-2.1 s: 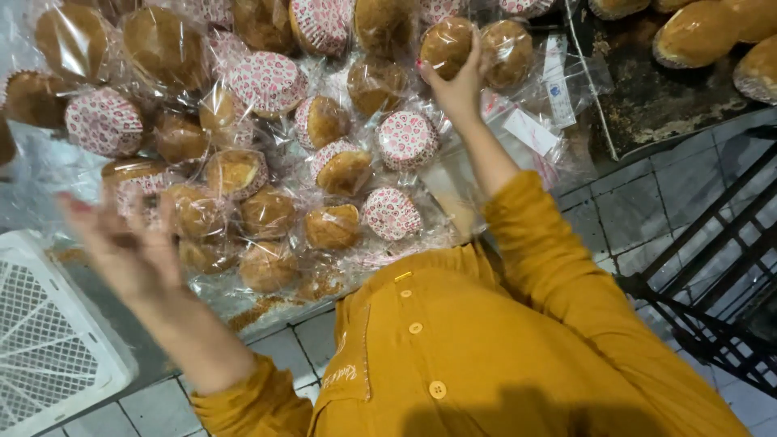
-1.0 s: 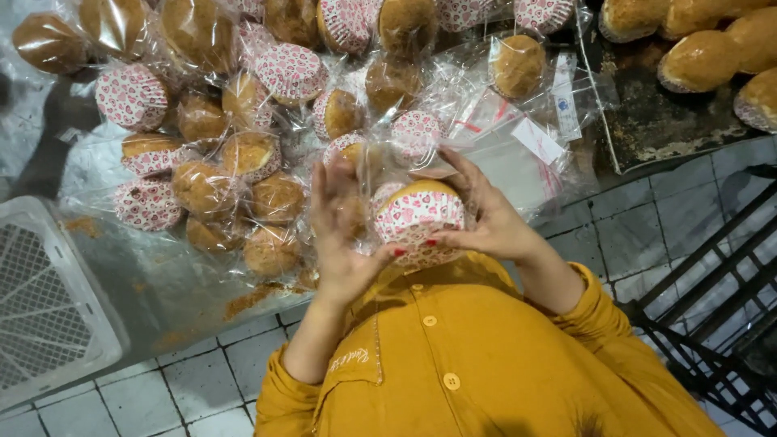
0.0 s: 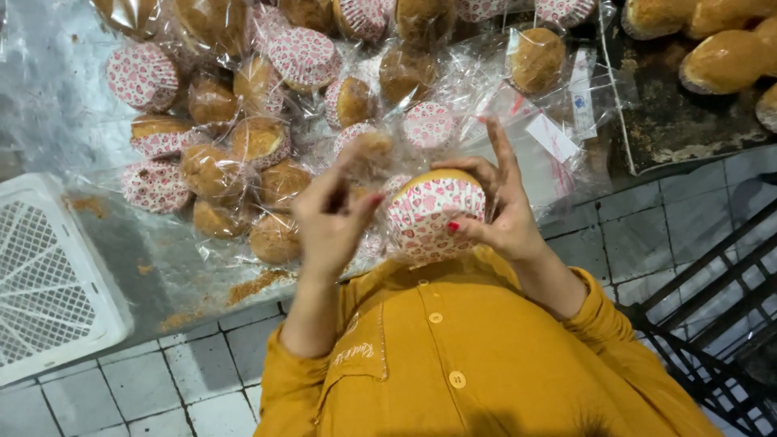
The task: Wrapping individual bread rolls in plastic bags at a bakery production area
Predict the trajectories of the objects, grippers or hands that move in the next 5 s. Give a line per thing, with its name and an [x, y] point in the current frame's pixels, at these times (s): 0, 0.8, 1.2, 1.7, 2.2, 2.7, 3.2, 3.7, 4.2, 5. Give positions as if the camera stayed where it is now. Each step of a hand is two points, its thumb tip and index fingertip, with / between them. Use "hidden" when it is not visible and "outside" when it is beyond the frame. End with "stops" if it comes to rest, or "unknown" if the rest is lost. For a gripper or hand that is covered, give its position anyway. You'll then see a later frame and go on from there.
bagged bread roll in patterned paper cup: [435, 215] [412, 196] [407, 202] [48, 99] hidden hidden hidden hidden hidden hidden
bagged bread roll in patterned paper cup: [424, 17] [424, 17] [424, 17] [424, 17] [386, 118] [414, 209] [404, 268] [396, 256] [326, 317] [356, 262]
left hand: [369, 187]/[349, 154] [384, 206]/[375, 177] [395, 228]/[390, 165] [128, 189]/[99, 184] [362, 192]/[366, 142] [349, 212]/[367, 161] [420, 195]/[424, 176] [111, 296]/[113, 294] [360, 234]/[358, 217] [263, 235]/[213, 213]
right hand: [456, 218]/[494, 118] [456, 190]/[453, 169] [435, 204]/[435, 190] [395, 56]/[464, 16] [399, 157]/[390, 92] [430, 235]/[446, 133] [430, 297]/[433, 171] [415, 263]/[427, 164] [410, 303]/[385, 195] [408, 243]/[434, 134]

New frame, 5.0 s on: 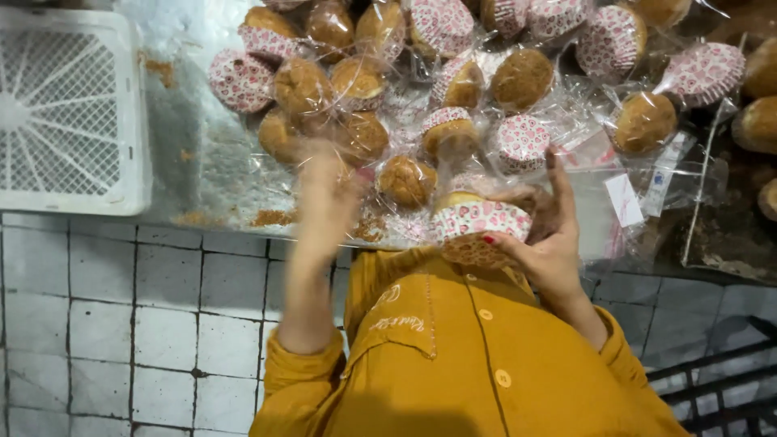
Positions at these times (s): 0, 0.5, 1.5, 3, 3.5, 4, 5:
bagged bread roll in patterned paper cup: [480, 228] [483, 165] [466, 188] outside stops
bagged bread roll in patterned paper cup: [611, 42] [611, 42] [611, 42] [611, 42] [495, 201] [467, 245] [495, 217]
left hand: [355, 168]/[324, 124] [429, 201]/[453, 187] [426, 189]/[431, 161] [407, 141]/[411, 108] [524, 218]/[555, 139] [513, 187]/[519, 177] [486, 151]/[500, 140]
right hand: [489, 235]/[566, 143] [557, 224]/[560, 209] [520, 208]/[514, 179] [655, 45]/[667, 34] [620, 180]/[658, 154] [495, 269]/[563, 169] [543, 215]/[597, 159]

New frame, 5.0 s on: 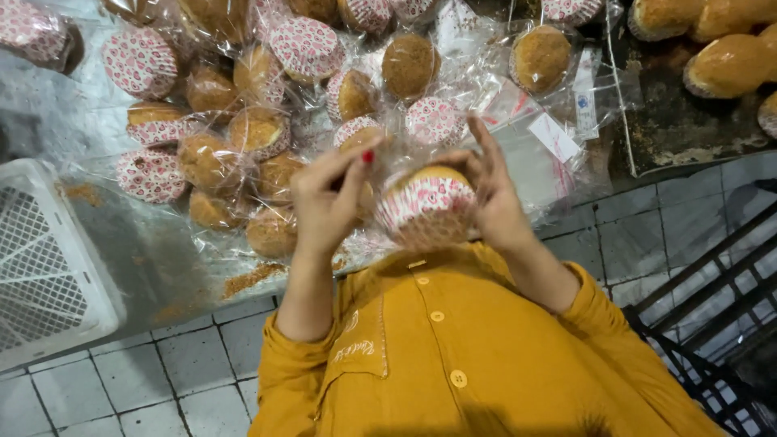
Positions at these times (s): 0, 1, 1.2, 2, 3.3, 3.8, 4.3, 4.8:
bagged bread roll in patterned paper cup: [427, 206] [408, 178] [411, 167] [11, 76] [69, 150] stops
bagged bread roll in patterned paper cup: [410, 67] [410, 67] [410, 67] [412, 43] [420, 254] [388, 264] [314, 301] [318, 298]
left hand: [367, 161]/[374, 147] [369, 188]/[357, 155] [376, 167]/[364, 133] [224, 154]/[191, 132] [405, 171]/[406, 164] [294, 207]/[267, 181] [283, 273]/[306, 238] [296, 284]/[316, 256]
right hand: [449, 196]/[477, 124] [441, 174]/[442, 147] [439, 151]/[437, 140] [398, 72]/[377, 31] [424, 289]/[441, 160] [398, 276]/[438, 166] [408, 242]/[396, 222] [393, 247]/[399, 216]

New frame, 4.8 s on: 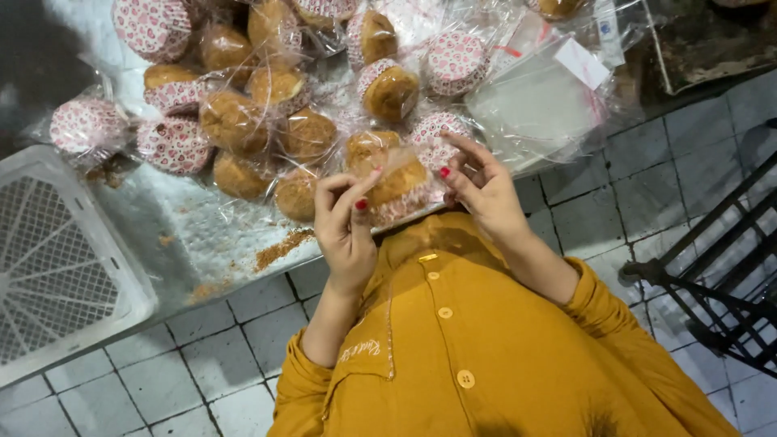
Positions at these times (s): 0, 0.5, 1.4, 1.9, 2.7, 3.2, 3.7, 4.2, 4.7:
bagged bread roll in patterned paper cup: [395, 188] [442, 202] [470, 95] [459, 82] outside hidden hidden hidden hidden
bagged bread roll in patterned paper cup: hidden hidden hidden hidden outside [477, 104] [501, 161] [489, 129] [448, 53]
left hand: [357, 198]/[373, 171] [380, 249]/[394, 242] [415, 148]/[403, 106] [435, 175]/[438, 101] [423, 51]/outside [454, 93]/[389, 31] [508, 58]/[511, 48] [309, 92]/[308, 65] [411, 128]/[433, 122]
right hand: [445, 167]/[446, 137] [509, 213]/[495, 207] [490, 117]/[480, 87] [469, 129]/[461, 114] outside [493, 145]/[488, 32] [509, 217]/[503, 60] [500, 155]/[532, 26] [528, 96]/[509, 94]

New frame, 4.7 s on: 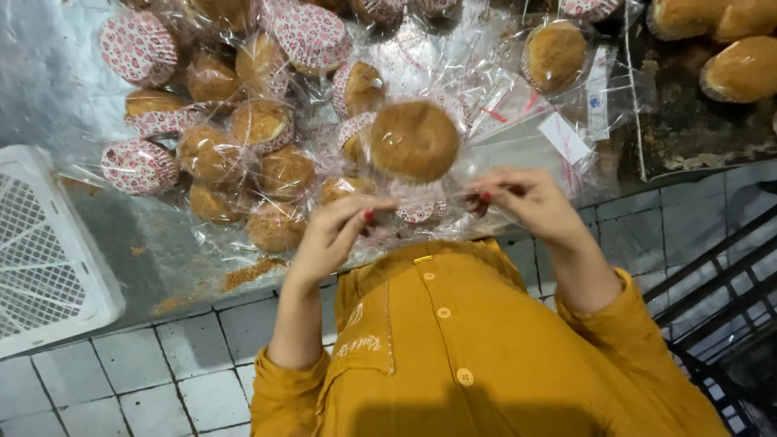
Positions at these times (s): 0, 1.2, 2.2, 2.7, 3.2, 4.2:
bagged bread roll in patterned paper cup: [414, 141] [341, 178] hidden hidden hidden hidden
bagged bread roll in patterned paper cup: hidden hidden [398, 190] [397, 192] [425, 253] [436, 220]
left hand: [368, 211]/[391, 205] [347, 216]/[345, 156] [381, 200]/[362, 142] [410, 225]/[345, 156] [433, 208]/[431, 197] [320, 212]/[330, 157]
right hand: [486, 193]/[471, 184] [415, 178]/[413, 165] [460, 263]/[437, 142] [464, 235]/[516, 109] [450, 277]/[451, 175] [454, 235]/[490, 132]

